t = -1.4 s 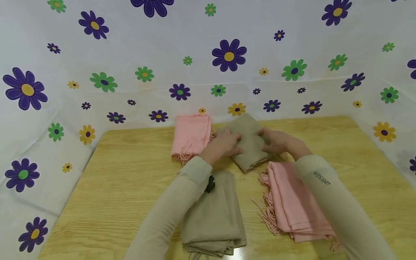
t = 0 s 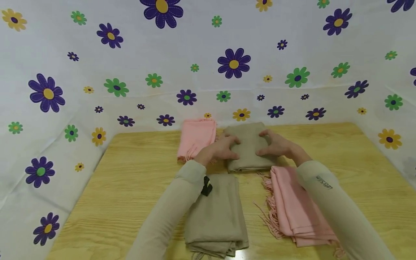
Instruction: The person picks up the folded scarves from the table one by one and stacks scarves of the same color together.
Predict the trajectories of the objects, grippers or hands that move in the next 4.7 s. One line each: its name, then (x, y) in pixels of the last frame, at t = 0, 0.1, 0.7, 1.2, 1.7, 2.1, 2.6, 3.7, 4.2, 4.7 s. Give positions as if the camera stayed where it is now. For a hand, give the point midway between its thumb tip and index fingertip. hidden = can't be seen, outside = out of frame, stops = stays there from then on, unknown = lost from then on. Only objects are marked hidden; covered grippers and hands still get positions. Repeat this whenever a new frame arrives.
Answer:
folded beige scarf: (248, 147) (248, 147) (249, 148) (250, 149) (250, 144) (249, 135) (247, 137) (222, 199) (216, 212) (215, 212)
left hand: (231, 148) (231, 148) (232, 144) (233, 144) (234, 139) (231, 129) (228, 129) (203, 192) (200, 207) (202, 203)
right hand: (248, 143) (249, 143) (246, 143) (244, 144) (243, 140) (243, 131) (242, 133) (221, 191) (213, 206) (213, 209)

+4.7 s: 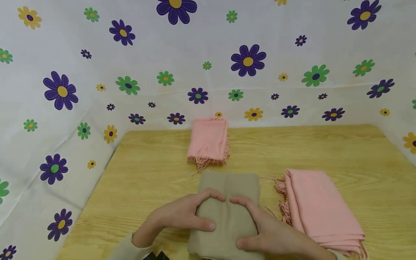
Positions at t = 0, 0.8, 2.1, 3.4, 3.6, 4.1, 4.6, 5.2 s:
folded pink fringed scarf: (209, 140) (209, 140) (209, 140) (209, 140) (209, 140) (209, 140) (210, 140) (217, 141)
left hand: (214, 206) (210, 199) (206, 196) (198, 174) (192, 150) (200, 143) (201, 146) (205, 147)
right hand: (224, 212) (224, 212) (223, 214) (242, 197) (234, 168) (216, 140) (211, 150) (215, 151)

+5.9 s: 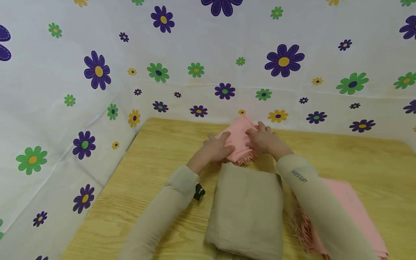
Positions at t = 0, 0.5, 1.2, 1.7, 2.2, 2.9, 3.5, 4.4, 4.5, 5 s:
folded pink fringed scarf: (239, 140) (243, 142) (249, 143) (247, 143) (250, 146) (251, 146) (259, 124) (354, 171) (360, 182) (355, 206)
left hand: (225, 139) (229, 143) (231, 141) (222, 130) (229, 136) (231, 136) (234, 109) (315, 168) (321, 178) (322, 200)
right hand: (238, 137) (242, 142) (248, 145) (251, 142) (255, 141) (258, 136) (259, 121) (353, 164) (357, 172) (348, 195)

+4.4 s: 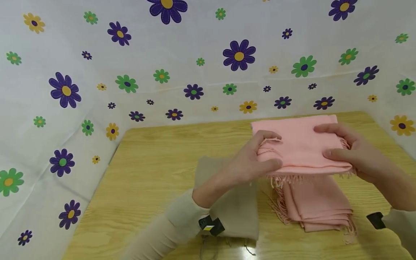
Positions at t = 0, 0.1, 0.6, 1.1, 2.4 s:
folded pink fringed scarf: (301, 146) (308, 155) (314, 178) (312, 184) (298, 182)
folded pink fringed scarf: (315, 196) (315, 196) (315, 196) (315, 196) (303, 215)
left hand: (270, 148) (276, 157) (286, 178) (283, 186) (266, 182)
right hand: (305, 140) (311, 147) (312, 170) (310, 175) (302, 177)

